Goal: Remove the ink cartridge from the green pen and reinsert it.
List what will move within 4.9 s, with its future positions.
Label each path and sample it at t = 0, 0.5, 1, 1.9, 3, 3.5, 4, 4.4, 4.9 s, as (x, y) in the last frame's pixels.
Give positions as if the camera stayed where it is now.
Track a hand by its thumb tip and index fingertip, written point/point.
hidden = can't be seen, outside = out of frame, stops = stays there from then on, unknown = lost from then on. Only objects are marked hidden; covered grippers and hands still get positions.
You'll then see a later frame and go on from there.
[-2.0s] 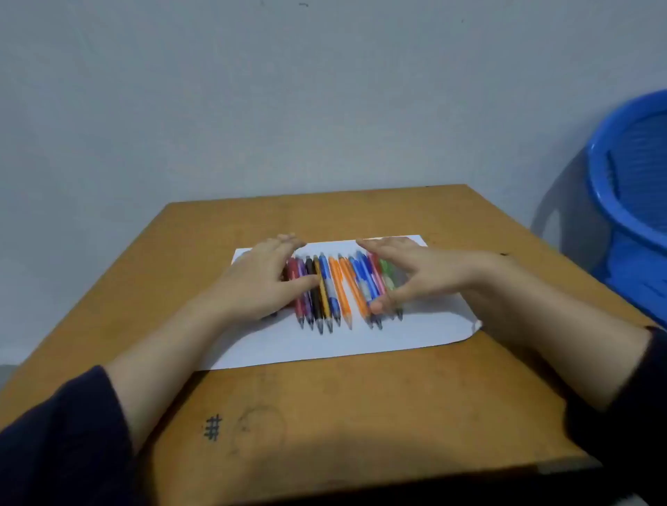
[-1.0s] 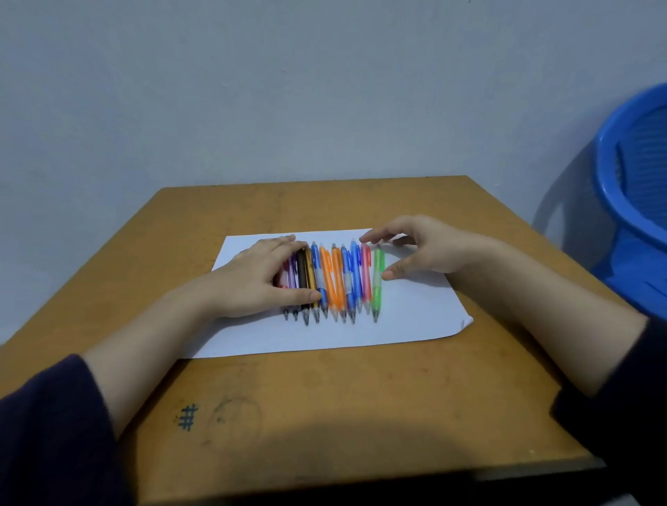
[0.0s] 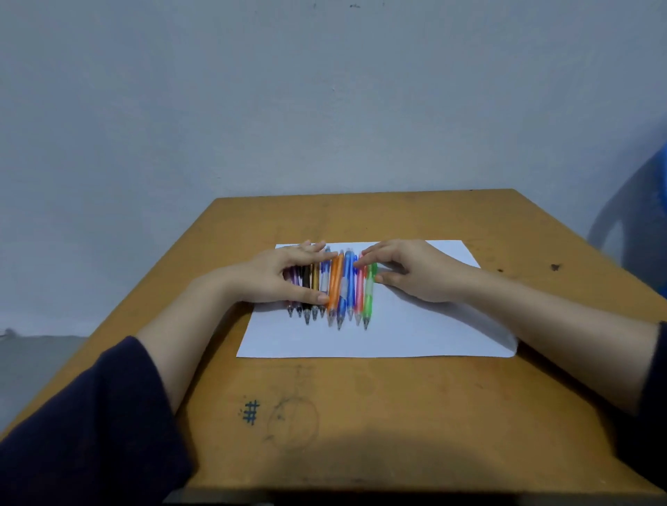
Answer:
green mechanical pencil: (369, 293) (358, 288) (362, 313) (361, 290) (361, 290) (361, 290) (344, 288) stops
bunch of colored pens: (326, 287) (315, 284) (316, 289) (309, 290) (309, 290) (324, 292) (302, 289) (305, 292) (307, 292)
red lead case: hidden hidden hidden (259, 272) (294, 246) (383, 268) (358, 278) (369, 279) (378, 285)
blue lead case: hidden hidden (242, 271) (242, 271) (287, 253) (375, 276) (349, 284) (357, 287) (363, 284)
left hand: (331, 303)/(342, 254) (319, 288)/(330, 251) (332, 302)/(336, 253) (232, 246)/(236, 230) (272, 236)/(278, 217) (354, 280)/(358, 244) (344, 294)/(344, 250) (342, 295)/(348, 252) (343, 290)/(346, 246)
right hand: (372, 272)/(349, 259) (360, 269)/(337, 250) (336, 290)/(324, 258) (250, 294)/(252, 243) (292, 273)/(277, 207) (374, 292)/(359, 231) (351, 304)/(338, 252) (363, 305)/(349, 237) (370, 314)/(355, 248)

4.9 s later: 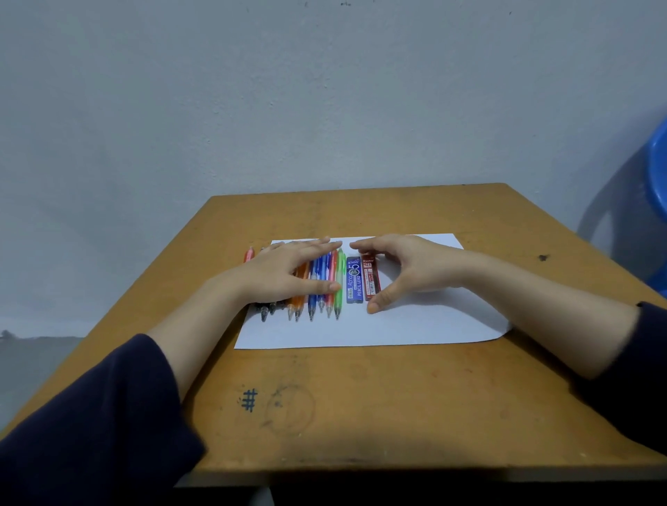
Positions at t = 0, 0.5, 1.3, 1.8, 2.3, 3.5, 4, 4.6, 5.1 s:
green mechanical pencil: (340, 282) (344, 275) (354, 228) (357, 217) (364, 229) (350, 239) (351, 239) (340, 233) (342, 232)
small clear pencil cap: hidden hidden hidden hidden (410, 220) (407, 254) (407, 254) hidden hidden
small pencil eraser plug: hidden hidden hidden hidden hidden (393, 234) (398, 234) (394, 258) (397, 260)
left hand: (338, 283)/(341, 241) (320, 262)/(318, 234) (327, 228)/(330, 206) (351, 227)/(353, 200) (355, 237)/(358, 216) (343, 244)/(350, 224) (344, 245)/(349, 228) (336, 236)/(337, 220) (334, 235)/(339, 219)
right hand: (365, 305)/(350, 243) (324, 304)/(319, 238) (357, 216)/(357, 186) (398, 197)/(388, 189) (403, 213)/(397, 222) (393, 233)/(390, 227) (399, 230)/(395, 230) (404, 255)/(400, 256) (405, 227)/(394, 212)

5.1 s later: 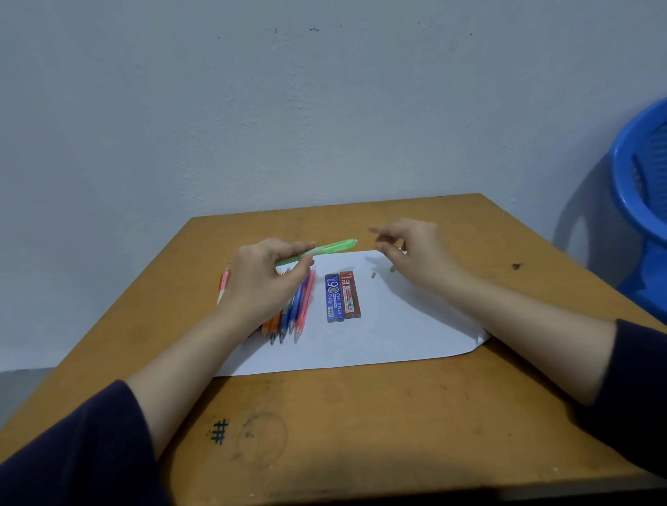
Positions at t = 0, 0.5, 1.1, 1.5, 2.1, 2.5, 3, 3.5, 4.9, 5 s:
green mechanical pencil: (314, 251) (342, 248) (382, 297) (387, 304) stops
red lead case: (350, 294) (350, 294) (350, 294) (350, 294) (350, 294) (350, 294) (352, 290) (356, 267) (340, 245) (342, 244)
left hand: (308, 254)/(312, 238) (333, 263)/(334, 242) (331, 270)/(332, 241) (320, 277)/(313, 249) (321, 282)/(314, 255) (322, 283)/(314, 254) (322, 282)/(313, 254) (326, 268)/(326, 243) (315, 258)/(323, 235) (317, 256)/(323, 234)
right hand: (380, 243)/(368, 227) (359, 229)/(366, 217) (377, 257)/(376, 252) (377, 273)/(379, 267) (376, 272)/(381, 264) (347, 269)/(345, 249) (339, 307)/(334, 258) (358, 254)/(353, 229) (385, 229)/(364, 224) (383, 226)/(365, 221)

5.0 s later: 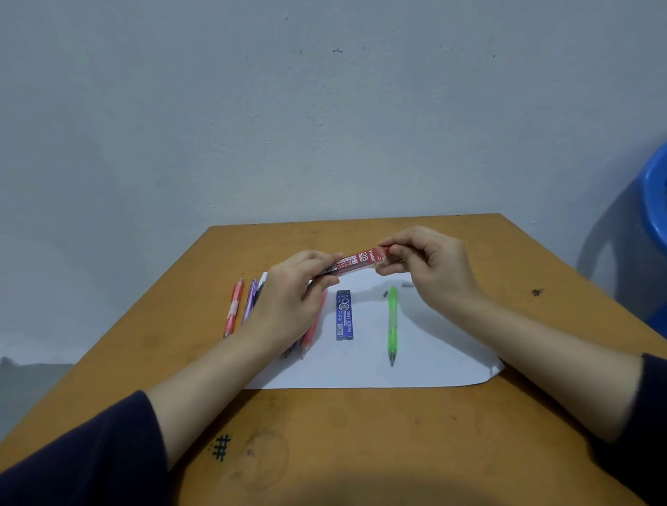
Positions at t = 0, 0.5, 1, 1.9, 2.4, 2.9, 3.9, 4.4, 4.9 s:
red lead case: (354, 262) (362, 256) (395, 241) (376, 253) (375, 254) (367, 258) (373, 257) (366, 266) (379, 248)
left hand: (329, 272)/(336, 251) (340, 270)/(346, 246) (336, 253)/(350, 246) (306, 245)/(361, 267) (305, 248)/(362, 272) (306, 250)/(362, 273) (311, 248)/(359, 270) (308, 246)/(353, 262) (327, 259)/(337, 253)
right hand: (397, 245)/(379, 239) (373, 262)/(372, 242) (391, 239)/(393, 209) (384, 253)/(367, 233) (387, 247)/(371, 240) (394, 247)/(372, 250) (388, 255)/(365, 253) (377, 260)/(360, 258) (391, 249)/(373, 239)

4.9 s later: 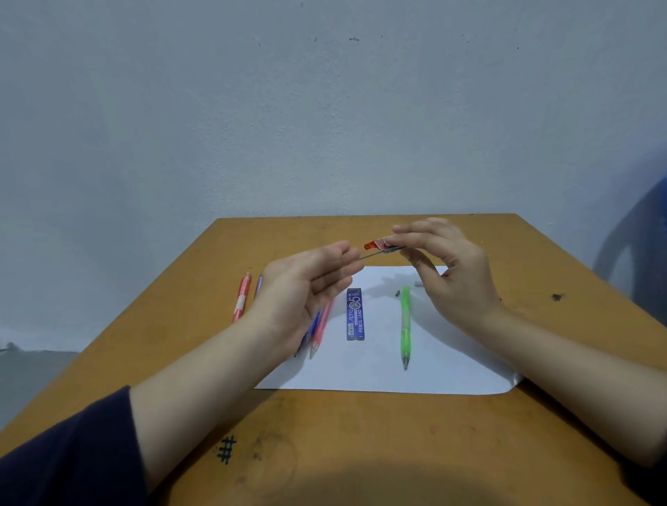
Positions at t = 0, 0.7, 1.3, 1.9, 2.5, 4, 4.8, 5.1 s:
green mechanical pencil: (405, 326) (405, 326) (405, 326) (405, 326) (405, 326) (416, 326) (385, 280) (398, 288)
red lead case: (395, 245) (397, 242) (406, 250) (406, 250) (388, 273) (374, 314) stops
thin pencil lead: (368, 256) (364, 252) (337, 226) (317, 264) (319, 266) (337, 276) (336, 267) (339, 259)
left hand: (341, 255)/(350, 250) (352, 256)/(353, 248) (295, 220)/(301, 222) (313, 235)/(319, 231) (315, 237)/(319, 232) (323, 245)/(322, 241) (316, 234)/(315, 233) (312, 231)/(309, 229)
right hand: (407, 247)/(389, 235) (405, 246)/(389, 232) (400, 258)/(387, 228) (403, 257)/(402, 208) (390, 263)/(381, 234) (394, 302)/(422, 289) (382, 281)/(366, 260) (384, 283)/(371, 267)

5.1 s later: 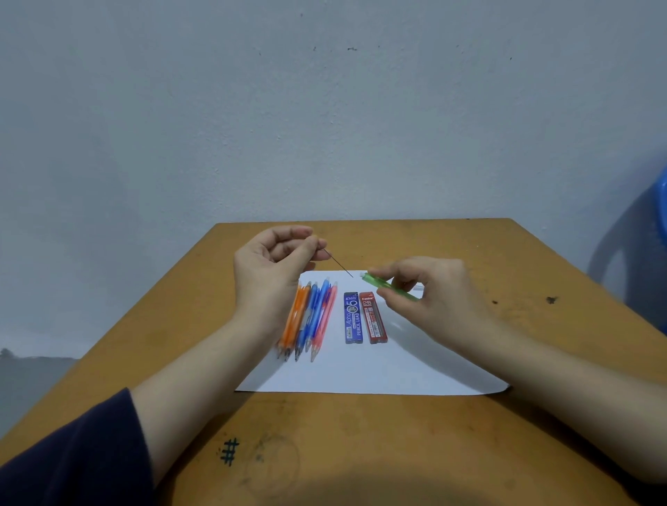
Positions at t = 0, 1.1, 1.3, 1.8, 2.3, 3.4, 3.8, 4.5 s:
green mechanical pencil: (397, 291) (389, 285) (390, 285) (390, 284) (391, 283) (394, 278) (392, 280) (392, 305)
thin pencil lead: (339, 263) (345, 258) (347, 258) (345, 256) (347, 256) (347, 253) (353, 256) (355, 251)
left hand: (313, 235)/(310, 234) (322, 239)/(318, 235) (321, 240)/(319, 233) (323, 240)/(318, 236) (325, 239)/(320, 236) (323, 239)/(318, 235) (337, 247)/(340, 240) (368, 271)/(356, 237)
right hand: (383, 287)/(370, 271) (379, 285)/(367, 265) (379, 284)/(368, 263) (379, 284)/(369, 262) (381, 283)/(371, 261) (379, 280)/(376, 260) (377, 281)/(374, 258) (363, 292)/(373, 267)

